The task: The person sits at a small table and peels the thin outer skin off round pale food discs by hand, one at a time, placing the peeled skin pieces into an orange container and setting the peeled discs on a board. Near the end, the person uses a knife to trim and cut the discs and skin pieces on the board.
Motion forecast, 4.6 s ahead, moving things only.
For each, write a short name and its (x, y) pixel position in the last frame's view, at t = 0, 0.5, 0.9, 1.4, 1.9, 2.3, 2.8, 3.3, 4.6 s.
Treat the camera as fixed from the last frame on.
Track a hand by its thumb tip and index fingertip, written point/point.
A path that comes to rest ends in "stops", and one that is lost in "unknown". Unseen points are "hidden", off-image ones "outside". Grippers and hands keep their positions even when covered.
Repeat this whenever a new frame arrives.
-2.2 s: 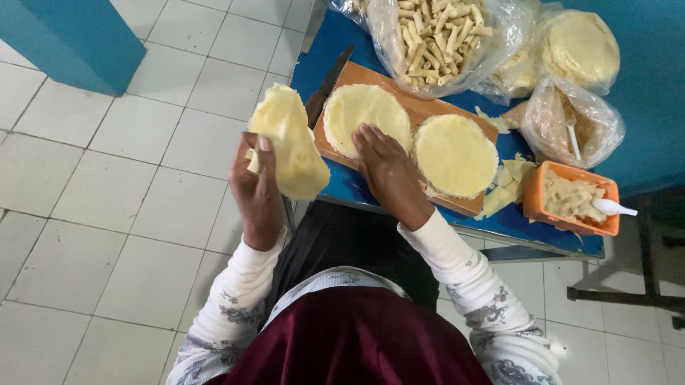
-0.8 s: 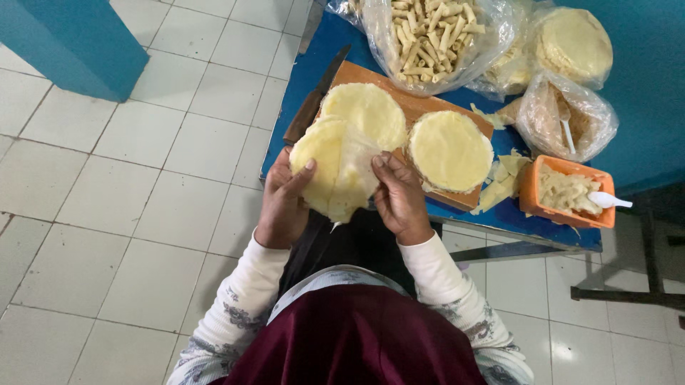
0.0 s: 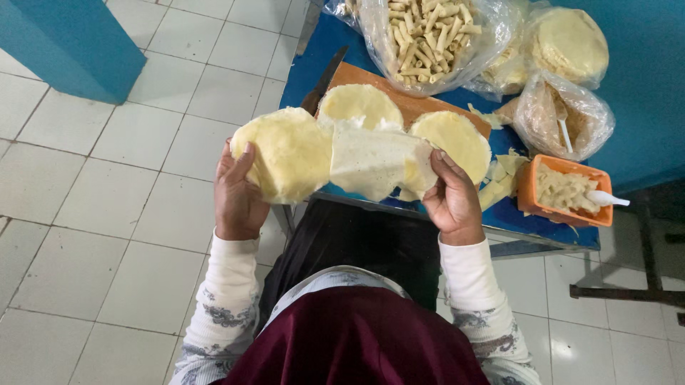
thin bunch of round pale wrappers: (283, 155) (365, 171) (372, 165) (365, 162) stops
round pale wrapper sheet: (377, 160) (480, 156) (450, 160) (434, 164) (429, 163) (429, 167) (433, 170) (431, 168) (422, 169)
left hand: (250, 145)/(254, 129) (336, 156)/(332, 136) (369, 169)/(366, 145) (404, 192)/(410, 181) (409, 189)/(404, 184) (425, 190)/(416, 185) (418, 194)/(412, 188) (398, 183)/(397, 184) (406, 192)/(399, 185)
right hand: (439, 156)/(430, 143) (524, 156)/(517, 140) (489, 161)/(481, 146) (467, 168)/(462, 153) (435, 175)/(449, 145) (430, 182)/(443, 155) (434, 184)/(449, 157) (446, 178)/(445, 158) (413, 185)/(432, 151)

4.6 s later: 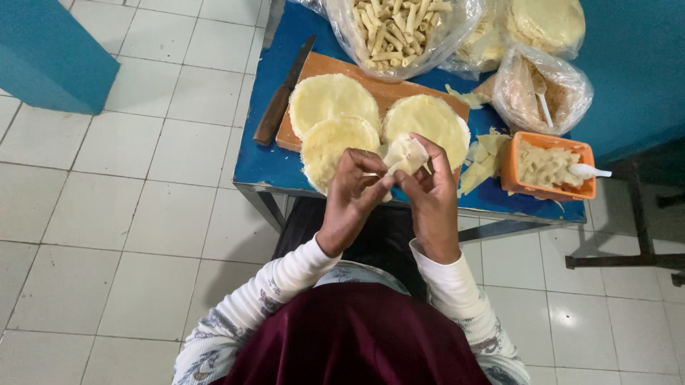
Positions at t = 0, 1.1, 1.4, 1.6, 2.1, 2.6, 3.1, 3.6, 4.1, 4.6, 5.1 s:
thin bunch of round pale wrappers: (338, 154) (338, 154) (338, 154) (338, 154) (338, 154) (338, 154) (338, 154) (344, 159) (345, 161) (351, 167) (365, 169)
round pale wrapper sheet: (405, 156) (413, 175) (439, 132) (440, 116) (426, 134) stops
left hand: (388, 181)/(381, 175) (411, 177)/(408, 138) (438, 109)/(434, 93) (432, 90)/(439, 89) (401, 166)/(424, 156) (375, 163)/(404, 149) (349, 182)/(332, 154) (324, 171)/(301, 157) (317, 167)/(309, 158) (316, 168)/(328, 149) (358, 181)/(346, 172)
right hand: (395, 173)/(411, 136) (430, 182)/(428, 144) (469, 122)/(475, 80) (467, 113)/(472, 80) (447, 164)/(439, 154) (442, 169)/(427, 156) (471, 170)/(469, 155) (427, 109)/(432, 103) (429, 104)/(434, 100) (381, 154)/(389, 118) (381, 185)/(378, 186)

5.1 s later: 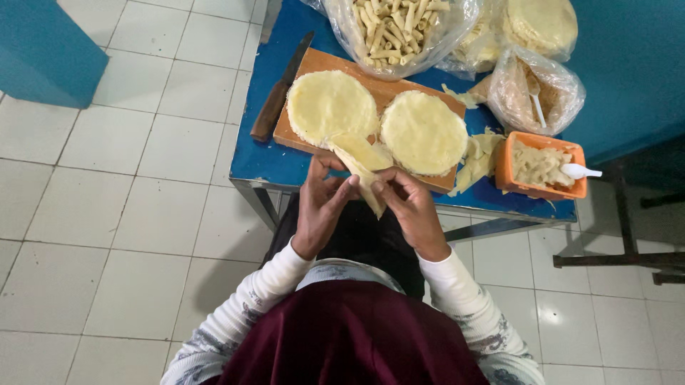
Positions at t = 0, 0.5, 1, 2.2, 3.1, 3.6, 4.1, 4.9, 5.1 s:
thin bunch of round pale wrappers: (362, 167) (362, 169) (363, 175) (262, 174) (250, 148) (315, 163) (320, 177) (251, 175) (262, 180)
round pale wrapper sheet: hidden hidden hidden (386, 170) (336, 112) (334, 108) (334, 108) hidden hidden
round pale wrapper sheet: hidden hidden hidden hidden hidden hidden (353, 173) (334, 108) (334, 109)
left hand: (354, 178)/(343, 169) (363, 191)/(356, 175) (360, 195)/(360, 177) (224, 174)/(235, 145) (227, 167)/(232, 139) (317, 171)/(323, 170) (285, 172)/(293, 177) (215, 175)/(225, 175) (234, 177)/(241, 173)
right hand: (377, 183)/(374, 184) (379, 182)/(375, 181) (373, 193)/(373, 197) (434, 155)/(422, 143) (334, 149)/(322, 125) (332, 167)/(335, 162) (375, 162)/(371, 163) (331, 121)/(324, 107) (329, 131)/(321, 118)

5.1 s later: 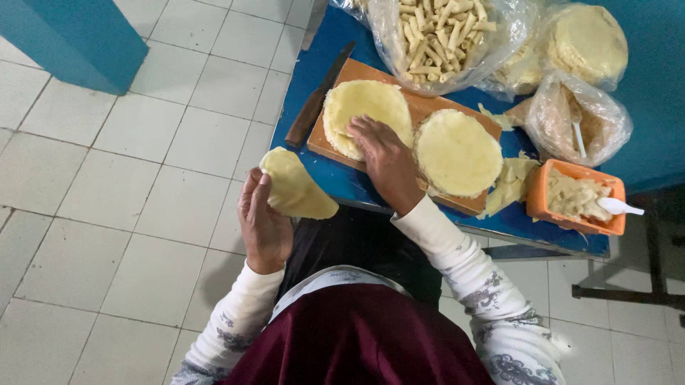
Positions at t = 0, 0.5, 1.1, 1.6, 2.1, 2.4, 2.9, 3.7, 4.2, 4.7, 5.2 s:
thin bunch of round pale wrappers: (294, 186) (335, 186) (355, 200) (355, 203) (363, 207) (363, 209) (374, 223) (379, 209) (374, 229) (373, 219) (364, 220)
left hand: (263, 178)/(269, 174) (342, 201)/(338, 200) (352, 203)/(352, 206) (331, 195)/(338, 200) (354, 197)/(347, 197) (365, 218)/(354, 217) (377, 213)/(358, 198) (375, 223)/(376, 203) (370, 209)/(365, 204) (353, 192)/(353, 191) (339, 182)/(346, 189)
right hand: (359, 141)/(352, 126) (347, 189)/(352, 181) (360, 204)/(363, 198) (380, 201)/(380, 203) (403, 209)/(396, 198) (367, 212)/(375, 185) (394, 210)/(388, 211) (378, 233)/(397, 197) (398, 212)/(397, 202) (389, 212)/(383, 193) (398, 213)/(378, 202)

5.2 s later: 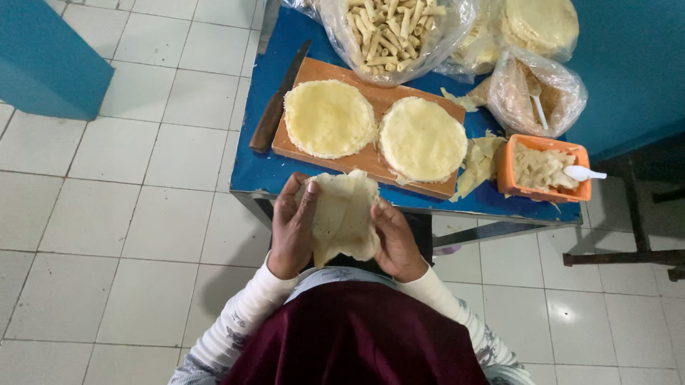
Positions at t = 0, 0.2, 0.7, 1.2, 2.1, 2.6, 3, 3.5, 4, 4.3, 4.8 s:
thin bunch of round pale wrappers: (344, 217) (344, 214) (293, 211) (248, 201) (279, 201) (285, 205) (305, 205) (332, 112) (333, 118) (331, 118) (327, 118)
round pale wrapper sheet: hidden hidden (451, 211) (424, 136) stops
left hand: (312, 182)/(320, 188) (303, 182)/(310, 185) (255, 179)/(264, 184) (217, 181)/(223, 181) (255, 183)/(260, 180) (267, 188)/(271, 186) (295, 188)/(301, 182) (321, 86)/(318, 74) (317, 102)/(311, 68) (345, 150)/(341, 128) (333, 171)/(339, 157)
right hand: (378, 206)/(357, 197) (378, 210)/(363, 195) (484, 209)/(470, 192) (429, 165)/(416, 139) (403, 118)/(401, 114) (400, 121)/(399, 114) (392, 143)/(394, 100) (347, 96)/(348, 80) (356, 101)/(360, 76) (361, 102)/(359, 78) (319, 133)/(308, 96)

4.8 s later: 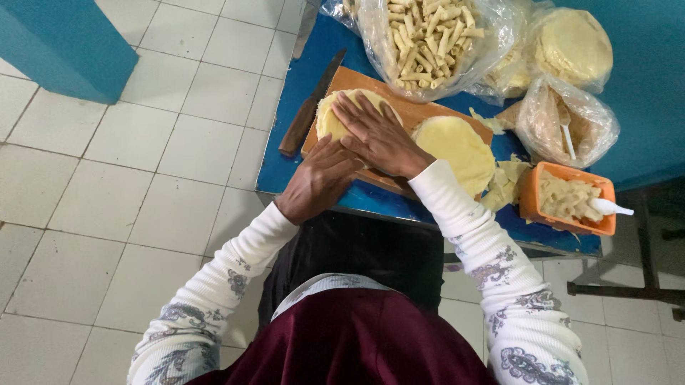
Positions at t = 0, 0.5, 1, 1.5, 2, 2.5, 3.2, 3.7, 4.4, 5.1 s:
knife with wooden handle: (311, 103) (306, 99) (372, 130) (515, 171) (474, 177) (447, 183) (443, 184) (450, 177) (449, 160) (445, 158)
left hand: (352, 179)/(361, 166) (296, 127)/(281, 98) (366, 182)/(369, 161) (472, 213)/(470, 161) (439, 169)/(434, 142) (375, 135)/(381, 110) (398, 188)/(416, 168) (420, 167)/(441, 146) (425, 162)/(448, 139) (423, 165)/(445, 139)
right hand: (342, 140)/(334, 102) (335, 126)/(330, 101) (382, 159)/(375, 132) (503, 213)/(523, 186) (475, 217)/(492, 181) (451, 225)/(455, 188) (445, 229)/(452, 191) (454, 217)/(459, 176) (456, 201)/(458, 161) (449, 202)/(452, 156)

